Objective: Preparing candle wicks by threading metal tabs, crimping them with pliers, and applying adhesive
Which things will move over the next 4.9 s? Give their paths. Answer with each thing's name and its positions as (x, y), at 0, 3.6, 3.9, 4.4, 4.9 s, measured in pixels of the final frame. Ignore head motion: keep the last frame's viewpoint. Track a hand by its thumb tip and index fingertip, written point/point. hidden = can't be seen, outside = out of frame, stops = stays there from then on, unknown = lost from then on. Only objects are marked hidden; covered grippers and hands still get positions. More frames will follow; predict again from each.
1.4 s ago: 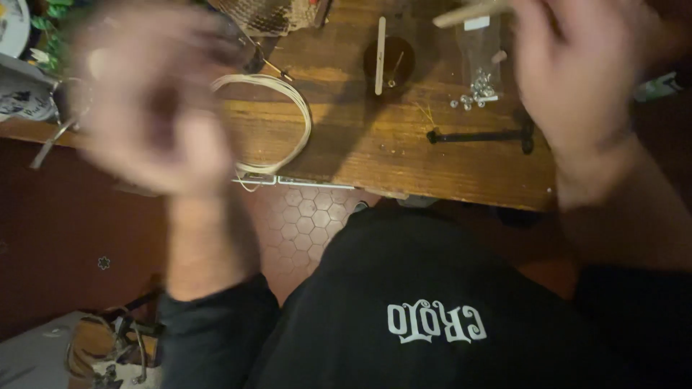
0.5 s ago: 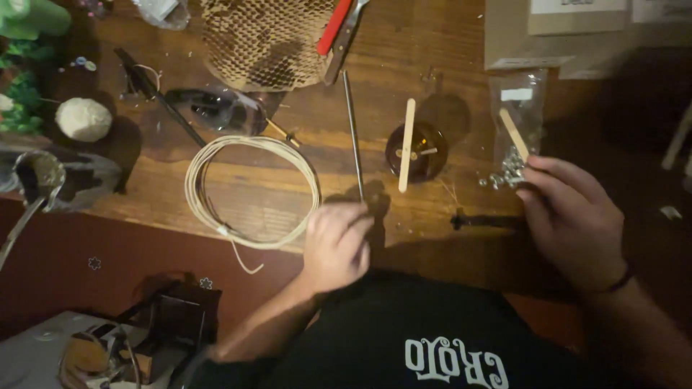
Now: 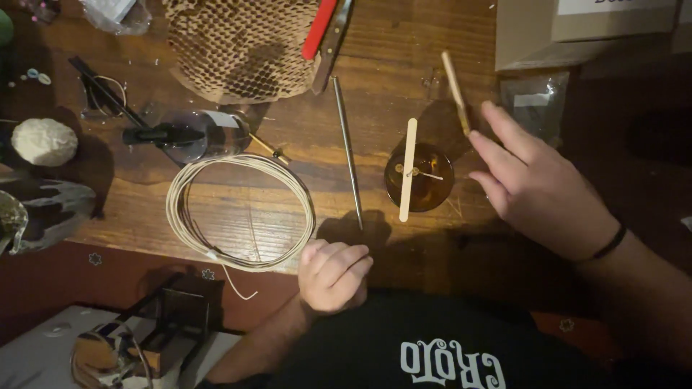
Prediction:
plain wooden craft stick: (454, 86) (484, 84) stops
wooden craft stick with hole and white wax patch: hidden outside outside outside (561, 286)
right hand: (480, 176)/(477, 133) outside outside outside (597, 319)/(597, 317)

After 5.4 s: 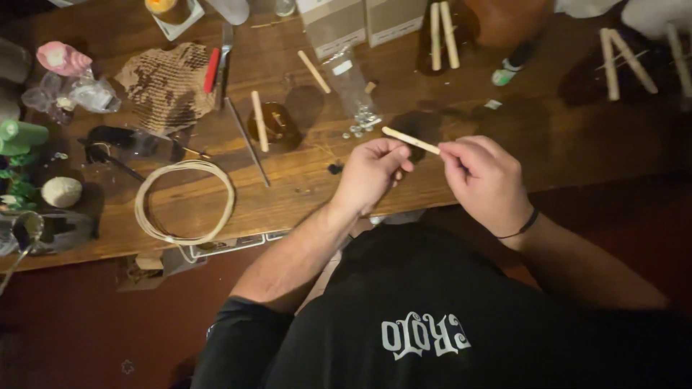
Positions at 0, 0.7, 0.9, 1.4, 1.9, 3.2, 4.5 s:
wooden craft stick with hole and white wax patch: (412, 140) (522, 136) (507, 136) (360, 129) (265, 106) (240, 106) (247, 112)
left hand: (405, 149)/(407, 155) (385, 87)/(379, 89) (374, 128)/(377, 122) (228, 170)/(226, 173) (231, 91)/(236, 79) (258, 86)/(262, 76) (260, 89)/(260, 76)
right hand: (446, 150)/(442, 149) (544, 146)/(540, 145) (530, 147)/(523, 145) (390, 157)/(387, 150) (302, 137)/(302, 130) (285, 140)/(284, 134) (286, 144)/(285, 138)

